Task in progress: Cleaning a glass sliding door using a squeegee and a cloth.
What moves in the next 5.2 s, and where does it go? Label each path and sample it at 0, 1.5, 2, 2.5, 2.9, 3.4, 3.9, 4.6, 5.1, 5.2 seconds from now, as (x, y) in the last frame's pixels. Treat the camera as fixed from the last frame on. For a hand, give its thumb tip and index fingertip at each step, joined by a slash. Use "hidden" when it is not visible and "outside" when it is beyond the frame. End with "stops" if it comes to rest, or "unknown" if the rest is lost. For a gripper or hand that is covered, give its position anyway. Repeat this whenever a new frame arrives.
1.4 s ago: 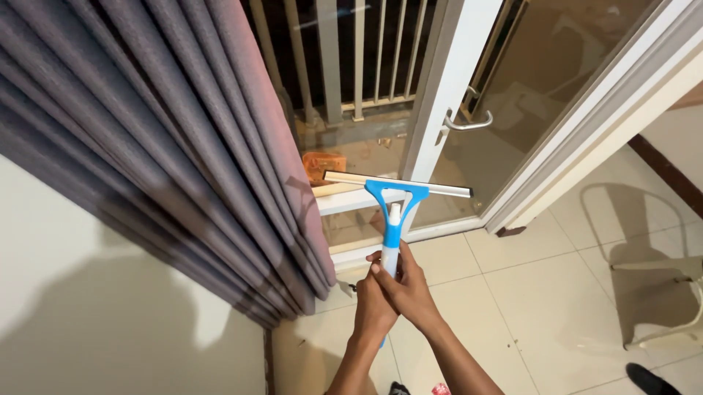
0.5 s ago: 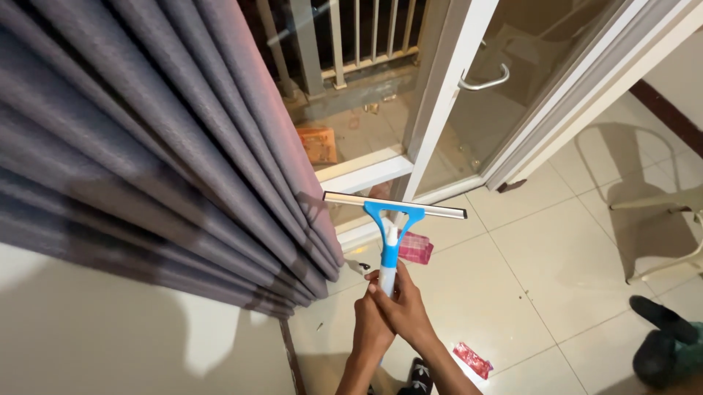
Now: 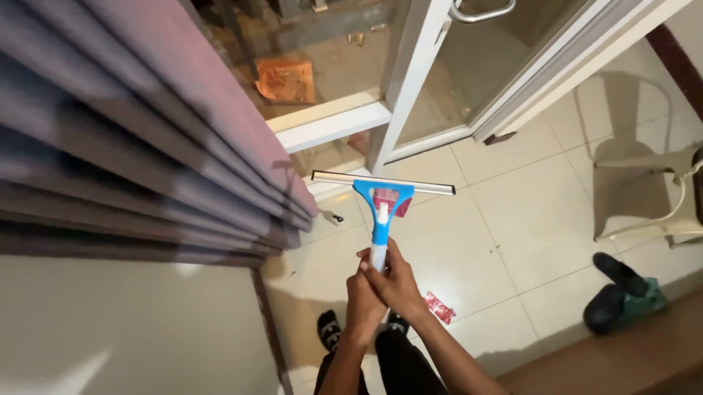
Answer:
blue and white squeegee: (381, 232) (408, 206) (401, 202) (394, 201) (390, 202) (387, 203) (385, 200) (379, 202) stops
left hand: (392, 270)/(387, 262) (410, 237)/(403, 227) (402, 228)/(396, 221) (395, 220)/(390, 212) (391, 220)/(387, 210) (390, 218)/(385, 212) stops
right hand: (363, 265)/(369, 245) (397, 231)/(399, 218) (392, 222)/(394, 211) (386, 216)/(389, 204) (384, 215)/(387, 204) (383, 213)/(384, 205) (382, 210)/(385, 206) (379, 211)/(380, 203) stops

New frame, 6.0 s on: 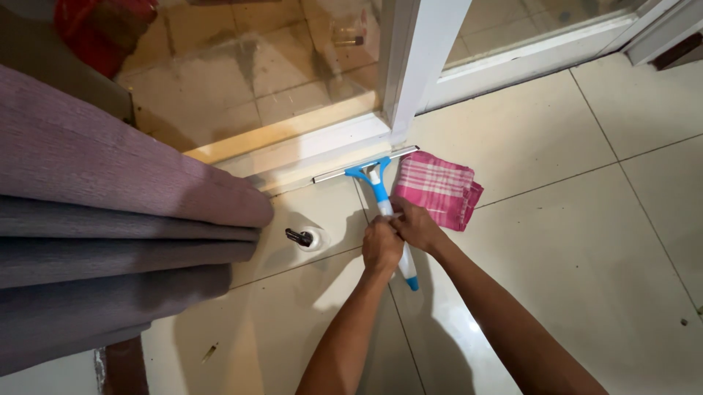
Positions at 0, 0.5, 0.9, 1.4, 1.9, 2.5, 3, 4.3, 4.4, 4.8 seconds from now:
pink plaid cloth: (438, 189) (438, 189) (438, 189) (439, 185) (408, 190) (403, 215) (420, 224) (427, 225) (428, 225) (422, 222)
left hand: (403, 227)/(391, 222) (405, 224)/(384, 211) (405, 224)/(380, 204) (403, 220)/(383, 193) (406, 220)/(387, 188) (398, 212)/(395, 192) (385, 201)/(396, 186) (409, 218)/(403, 211) (407, 221)/(400, 212) (400, 216)/(392, 206)
right hand: (389, 219)/(388, 199) (402, 223)/(398, 198) (406, 223)/(409, 205) (411, 220)/(409, 208) (404, 215)/(404, 206) (404, 211)/(403, 195) (433, 201)/(418, 204) (436, 226)/(445, 189) (436, 226)/(444, 189) (439, 221)/(446, 178)

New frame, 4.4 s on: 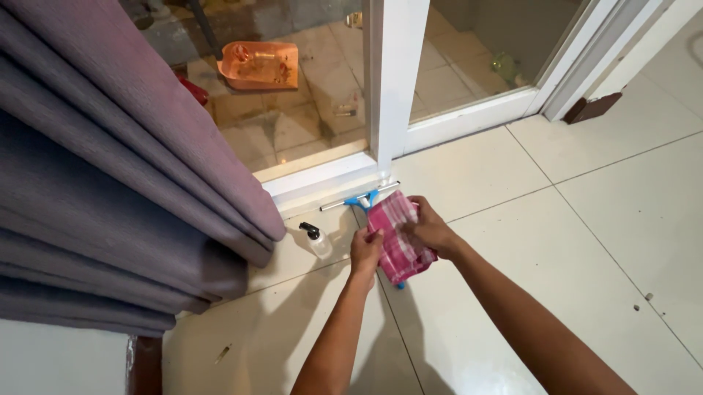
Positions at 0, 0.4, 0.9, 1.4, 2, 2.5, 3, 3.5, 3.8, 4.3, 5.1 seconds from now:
pink plaid cloth: (400, 237) (394, 233) (375, 186) (409, 117) hidden hidden hidden hidden hidden hidden hidden
left hand: (382, 232)/(377, 228) (375, 227)/(370, 222) (357, 190)/(341, 181) (346, 121)/(316, 107) unknown
right hand: (401, 226)/(405, 202) (402, 222)/(404, 191) (396, 183)/(403, 135) (471, 107)/outside unknown

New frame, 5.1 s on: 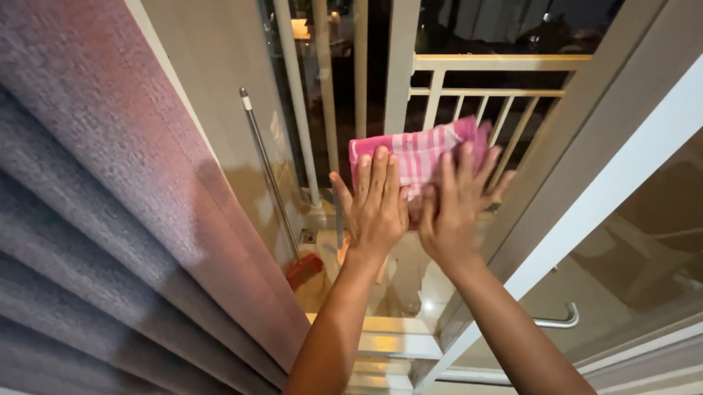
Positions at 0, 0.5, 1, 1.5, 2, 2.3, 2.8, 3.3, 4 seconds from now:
pink plaid cloth: (417, 162) (408, 163) (383, 126) (362, 121) (354, 136) (326, 140) (280, 152) (267, 152) (299, 169)
left hand: (405, 185)/(390, 156) (395, 189)/(392, 159) (369, 157)/(364, 124) (351, 153)/(344, 121) (339, 168)/(338, 139) (311, 173)/(309, 145) (277, 185)/(264, 162) (270, 187)/(244, 174) (316, 201)/(278, 188)
right hand: (430, 188)/(446, 153) (413, 187)/(414, 160) (384, 151)/(393, 114) (366, 149)/(372, 112) (353, 163)/(357, 134) (327, 163)/(325, 139) (277, 181)/(271, 151) (247, 191)/(230, 163) (297, 204)/(275, 182)

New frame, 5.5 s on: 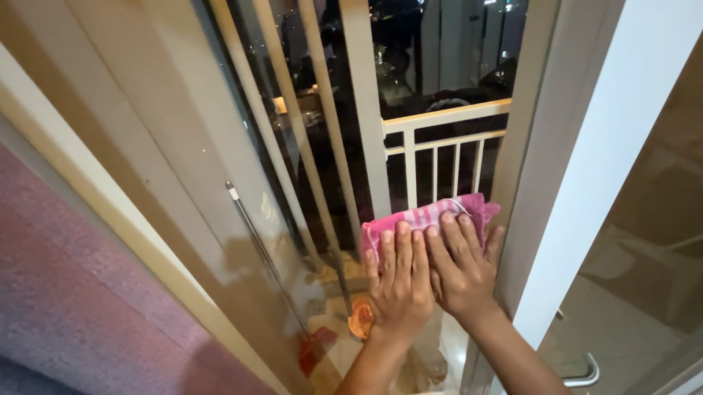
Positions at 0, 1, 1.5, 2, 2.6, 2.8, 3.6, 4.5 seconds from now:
pink plaid cloth: (425, 225) (454, 269) (435, 275) (421, 261) (389, 264) (373, 271) (329, 284) (291, 286)
left hand: (423, 261)/(413, 231) (450, 296)/(455, 266) (428, 301)/(432, 275) (411, 292)/(412, 266) (376, 294)/(374, 271) (361, 300)/(361, 277) (314, 312)/(315, 292) (277, 313)/(277, 295)
right hand: (429, 254)/(433, 228) (448, 298)/(478, 273) (433, 306)/(454, 278) (417, 288)/(433, 261) (387, 293)/(397, 267) (373, 297)/(381, 271) (325, 309)/(327, 286) (288, 314)/(289, 287)

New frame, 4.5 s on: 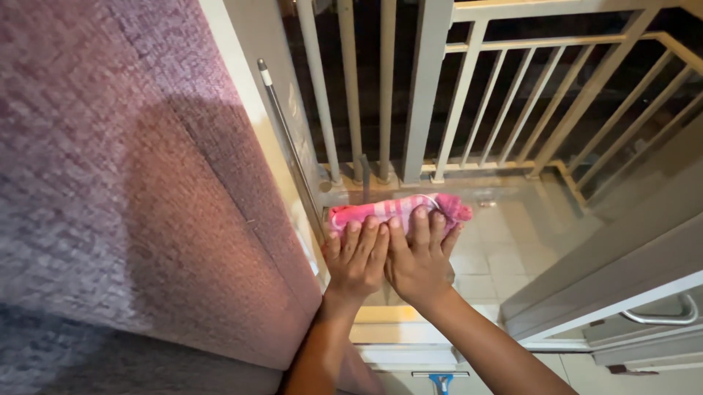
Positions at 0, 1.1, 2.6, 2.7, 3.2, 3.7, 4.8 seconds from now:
pink plaid cloth: (397, 215) (360, 227) (447, 224) (455, 223) (502, 223) (541, 229) (536, 250)
left hand: (380, 243)/(383, 224) (354, 247)/(338, 240) (449, 247)/(440, 231) (457, 247)/(448, 231) (505, 251)/(497, 229) (541, 258)/(543, 234) (527, 279)/(544, 254)
right hand: (388, 244)/(397, 217) (360, 253)/(347, 233) (457, 254)/(453, 234) (465, 255)/(460, 234) (502, 254)/(505, 231) (526, 259)/(538, 236) (510, 273)/(548, 254)

